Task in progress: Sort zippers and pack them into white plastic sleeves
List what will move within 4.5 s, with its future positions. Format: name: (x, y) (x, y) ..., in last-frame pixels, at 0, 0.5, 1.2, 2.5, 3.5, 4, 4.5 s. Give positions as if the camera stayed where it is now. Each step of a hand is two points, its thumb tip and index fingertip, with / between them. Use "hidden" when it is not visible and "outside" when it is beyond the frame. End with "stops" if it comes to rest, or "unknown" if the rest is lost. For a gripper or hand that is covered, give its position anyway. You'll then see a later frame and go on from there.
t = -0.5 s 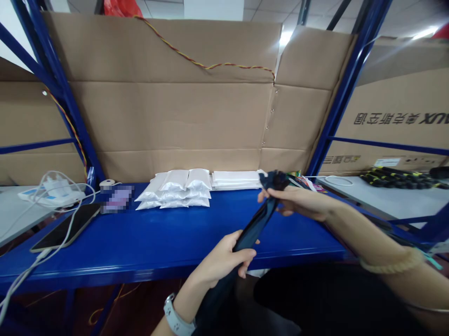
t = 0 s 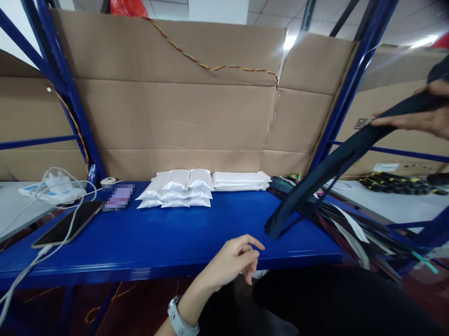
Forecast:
green zipper: hidden hidden hidden (271, 210) (225, 207) (221, 204) (177, 227)
left hand: (260, 253)/(266, 252) (241, 234)/(247, 236) (213, 216)/(217, 216) (217, 215)/(214, 226) (195, 209)/(191, 214) (163, 205)/(159, 211) (223, 221)/(220, 229)

